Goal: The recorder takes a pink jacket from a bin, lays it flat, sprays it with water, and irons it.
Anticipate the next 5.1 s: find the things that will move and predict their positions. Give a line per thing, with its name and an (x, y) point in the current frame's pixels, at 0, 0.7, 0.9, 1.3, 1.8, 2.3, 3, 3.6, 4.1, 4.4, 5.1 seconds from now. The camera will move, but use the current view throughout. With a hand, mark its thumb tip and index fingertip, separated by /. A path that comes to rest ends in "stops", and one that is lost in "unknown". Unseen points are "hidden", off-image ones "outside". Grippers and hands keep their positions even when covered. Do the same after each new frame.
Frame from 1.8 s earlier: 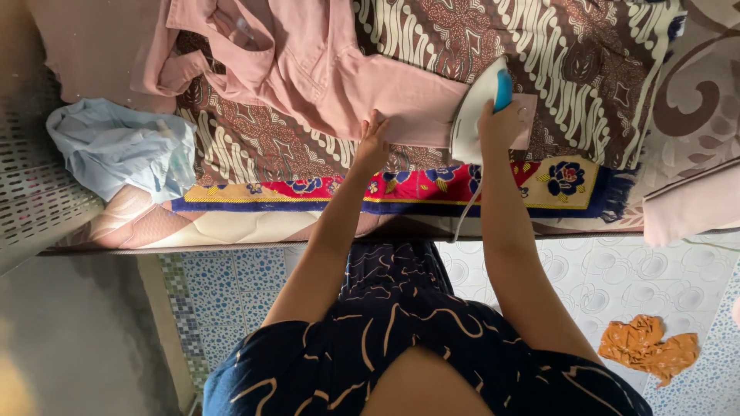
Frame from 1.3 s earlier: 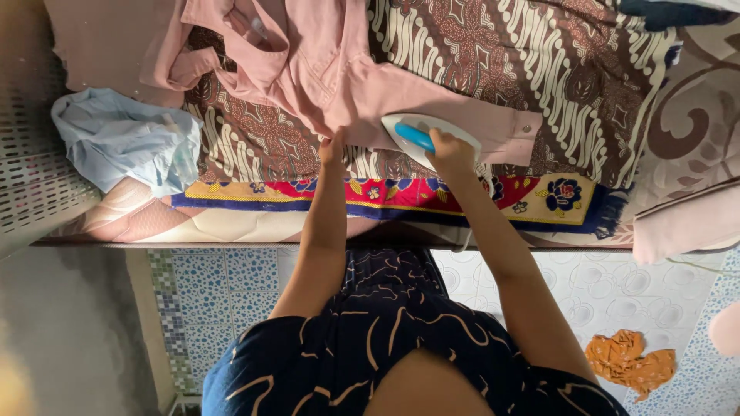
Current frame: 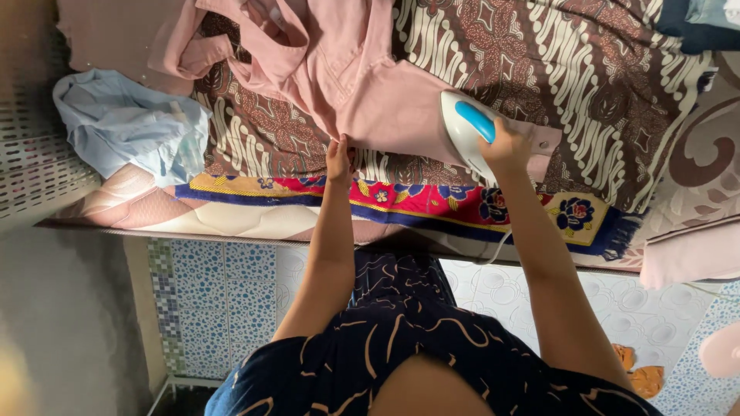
white and blue iron: (472, 132) (409, 83) (404, 87) (414, 78) (404, 75) (390, 56) (378, 63) (482, 90) (438, 94) (519, 118) (507, 150)
pink jacket: (341, 67) (329, 47) (316, 30) (332, 20) (330, 33) (341, 28) (352, 22) (350, 34) (339, 35) (328, 31) (330, 28)
left hand: (342, 133)/(350, 133) (332, 101)/(331, 111) (344, 54)/(349, 39) (380, 39)/(380, 17) (325, 76)/(306, 88) (313, 68)/(312, 62) (327, 73)/(327, 67) (315, 61)/(313, 65) (366, 83)/(361, 60) (392, 90)/(371, 62) (389, 88)/(371, 59)
right hand: (480, 139)/(490, 128) (429, 90)/(440, 69) (425, 99)/(432, 81) (430, 104)/(438, 93) (417, 98)/(429, 89) (397, 49)/(411, 57) (381, 58)/(394, 69) (482, 92)/(497, 93) (430, 108)/(447, 99) (509, 132)/(532, 130) (490, 172)/(502, 159)

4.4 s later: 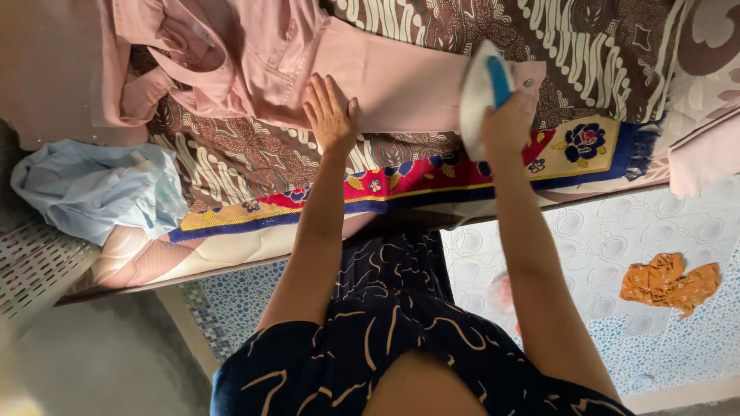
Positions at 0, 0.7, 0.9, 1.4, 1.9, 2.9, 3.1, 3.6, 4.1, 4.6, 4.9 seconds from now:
white and blue iron: (487, 97) (478, 140) (472, 117) (444, 70) (569, 22) (534, 41) (534, 41) (534, 41) (534, 41) (534, 41) (515, 21)
pink jacket: (272, 58) (271, 55) (268, 57) (260, 57) (260, 67) (223, 91) (265, 129) (325, 161) (247, 76) (230, 109) (224, 118)
left hand: (354, 97)/(325, 74) (350, 95)/(324, 72) (351, 95)/(324, 72) (346, 99)/(320, 75) (313, 123)/(274, 114) (234, 144)/(240, 131) (358, 186)/(365, 180) (437, 240)/(429, 248) (139, 129)/(110, 118) (194, 176)/(154, 175) (363, 167)/(344, 149)
right hand: (488, 105)/(512, 95) (476, 155)/(486, 138) (477, 130)/(490, 120) (454, 78)/(466, 66) (589, 27)/(605, 3) (467, 131)/(475, 114) (428, 79)/(421, 73) (260, 187)/(252, 153) outside (447, 114)/(453, 106) (547, 32)/outside

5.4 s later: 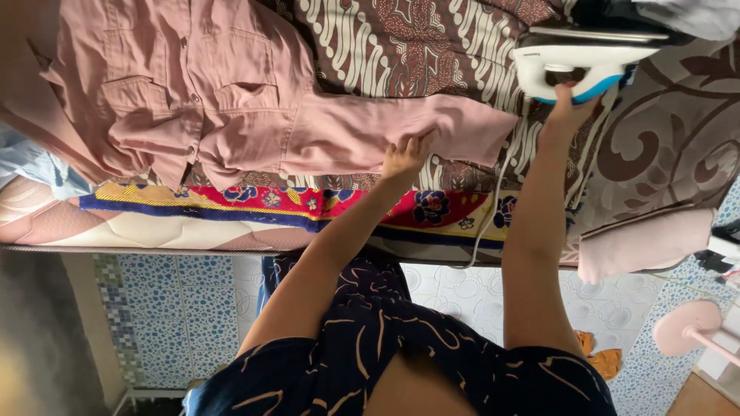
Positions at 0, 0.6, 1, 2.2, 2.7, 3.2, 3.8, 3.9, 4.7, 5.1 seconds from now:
white and blue iron: (578, 67) (571, 56) (586, 88) (586, 88) (586, 88) (586, 88) (604, 122) (596, 143) (513, 203) (510, 207)
pink jacket: (220, 92) (226, 89) (236, 94) (266, 131) (248, 109) (262, 94) (240, 108) (237, 110) (242, 107) (242, 104)
left hand: (412, 162)/(428, 135) (362, 171)/(356, 175) (286, 143)/(296, 158) (275, 175)/(265, 178) (495, 172)/(486, 155) (492, 181)/(507, 167) (443, 185)/(450, 161) (429, 174)/(432, 149) (444, 189)/(444, 155) (442, 186)/(441, 151)
right hand: (567, 87)/(596, 69) (552, 71)/(577, 57) (540, 122)/(534, 134) (501, 178)/(500, 175) (500, 195)/(501, 184) (510, 195)/(517, 199) (624, 102)/(643, 95) (611, 138)/(628, 125) (518, 190)/(541, 181) (513, 199)/(537, 190)

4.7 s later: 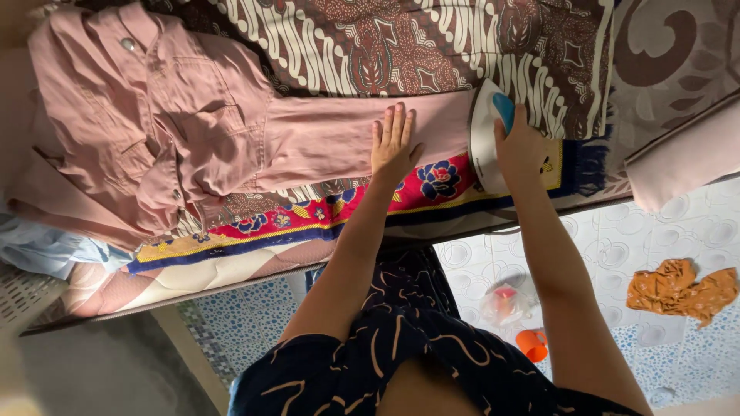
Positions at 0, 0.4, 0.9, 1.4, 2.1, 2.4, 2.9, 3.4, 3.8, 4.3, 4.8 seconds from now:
white and blue iron: (495, 134) (492, 140) (456, 123) (456, 129) (482, 120) (450, 153) (329, 150) (327, 156) (404, 153) (328, 154) (325, 114)
pink jacket: (185, 127) (183, 124) (197, 141) (196, 141) (205, 144) (213, 144) (238, 142) (255, 129) (260, 135) (261, 131) (252, 133)
left hand: (424, 144)/(411, 109) (420, 142)/(406, 106) (360, 150)/(327, 132) (337, 153)/(300, 137) (341, 153)/(305, 137) (313, 164)/(273, 176) (266, 178)/(272, 184) (270, 167)/(260, 163) stops
right hand: (497, 119)/(522, 101) (495, 131)/(520, 112) (457, 110)/(474, 95) (457, 116)/(477, 103) (489, 103)/(512, 90) (450, 152)/(464, 129) (321, 165)/(324, 143) (317, 170)/(319, 148) (401, 162)/(411, 143) (326, 165)/(330, 147) (335, 122)/(333, 112)

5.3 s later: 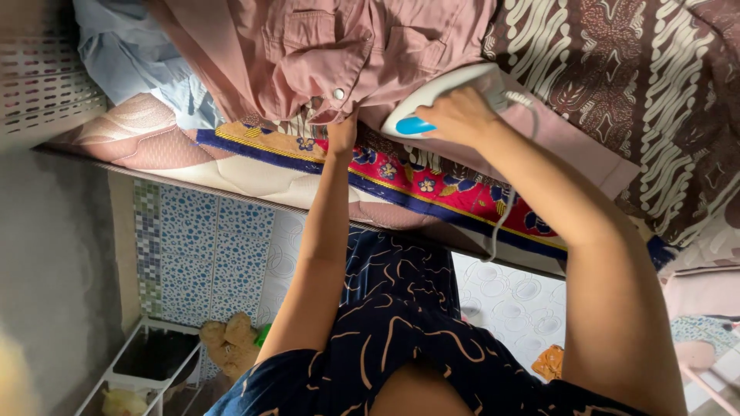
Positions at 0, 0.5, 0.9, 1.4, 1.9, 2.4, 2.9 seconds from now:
white and blue iron: (445, 104) (492, 105) (497, 95) (441, 131) (501, 138) (528, 136) (575, 170)
pink jacket: (364, 55) (365, 57) (364, 57) (367, 57) (378, 52) (360, 41) (355, 28)
left hand: (356, 100)/(348, 85) (357, 101)/(348, 89) (355, 101)/(350, 91) (359, 101)/(353, 88) (403, 134)/(398, 142) (448, 101)/(440, 66) (461, 107)/(460, 75)
right hand: (429, 129)/(430, 109) (465, 124)/(478, 107) (485, 105)/(489, 92) (443, 130)/(436, 120) (501, 140)/(524, 128) (532, 133)/(555, 128) (581, 172)/(603, 163)

